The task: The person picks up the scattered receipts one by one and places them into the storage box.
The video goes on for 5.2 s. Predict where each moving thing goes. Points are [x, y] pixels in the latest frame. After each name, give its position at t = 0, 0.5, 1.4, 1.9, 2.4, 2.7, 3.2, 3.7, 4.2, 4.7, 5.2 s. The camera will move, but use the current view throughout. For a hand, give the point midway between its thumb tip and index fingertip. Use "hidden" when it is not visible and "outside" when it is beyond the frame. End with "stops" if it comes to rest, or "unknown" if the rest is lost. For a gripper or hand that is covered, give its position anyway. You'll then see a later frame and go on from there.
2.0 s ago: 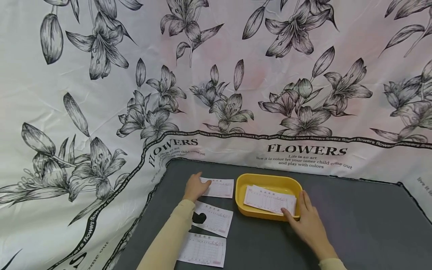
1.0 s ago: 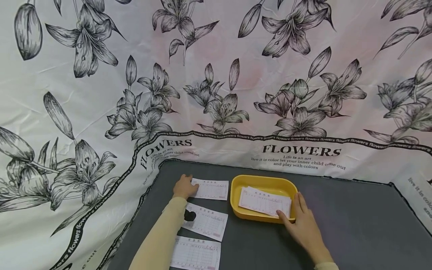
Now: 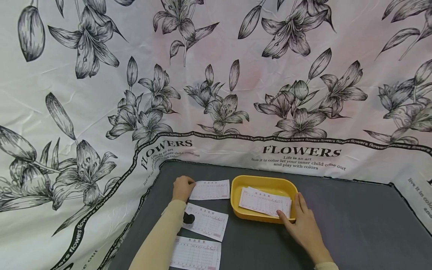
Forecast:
white paper receipt: [210, 190] [209, 187] [220, 173] [237, 183] [249, 197] [255, 201] [259, 203] [260, 203] stops
left hand: [199, 182] [196, 180] [203, 172] [219, 176] [233, 183] [240, 186] [245, 187] [244, 189] [245, 189] [243, 188] [231, 190]

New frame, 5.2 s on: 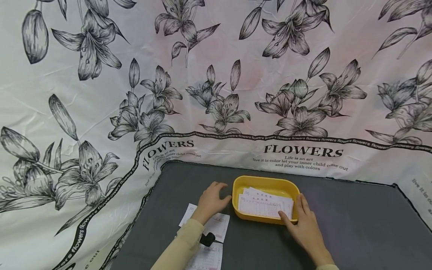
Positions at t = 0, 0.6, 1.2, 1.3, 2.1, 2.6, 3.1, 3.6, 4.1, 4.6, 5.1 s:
white paper receipt: [213, 226] [213, 226] [213, 226] [213, 226] [213, 226] [202, 219] [203, 217] [202, 217] [212, 209] [224, 200] [221, 192]
left hand: [232, 190] [209, 195] [196, 199] [197, 199] [199, 202] [197, 205] [198, 207] [196, 208] [196, 206] [194, 199] [191, 198]

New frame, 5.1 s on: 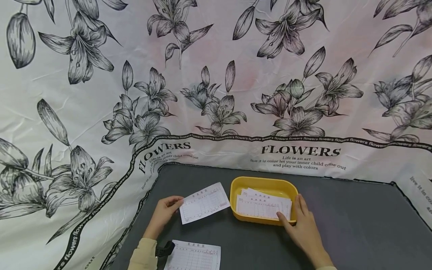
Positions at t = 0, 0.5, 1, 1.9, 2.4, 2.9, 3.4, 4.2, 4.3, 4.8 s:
white paper receipt: [205, 203] [215, 202] [234, 197] [251, 201] [254, 202] stops
left hand: [188, 200] [198, 199] [216, 192] [235, 191] [240, 190] [244, 191] stops

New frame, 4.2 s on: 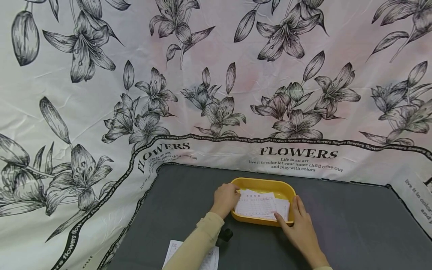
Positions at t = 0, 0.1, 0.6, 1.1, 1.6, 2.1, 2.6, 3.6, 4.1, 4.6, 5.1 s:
white paper receipt: [209, 259] [209, 259] [209, 259] [209, 259] [209, 259] [209, 259] [209, 259] [198, 255] [195, 254] [200, 255] [211, 244]
left hand: [243, 190] [243, 191] [245, 193] [231, 203] [209, 215] [188, 229] [183, 237] [183, 243] [183, 244] [183, 242] [187, 228]

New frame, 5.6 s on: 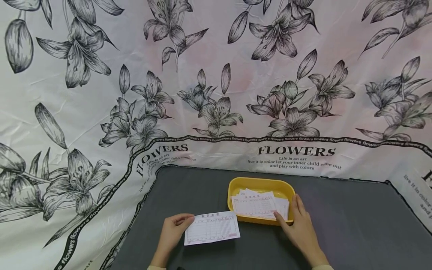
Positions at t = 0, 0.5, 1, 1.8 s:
white paper receipt: [212, 228] [229, 214] [241, 208] hidden
left hand: [199, 216] [215, 204] [226, 197] unknown

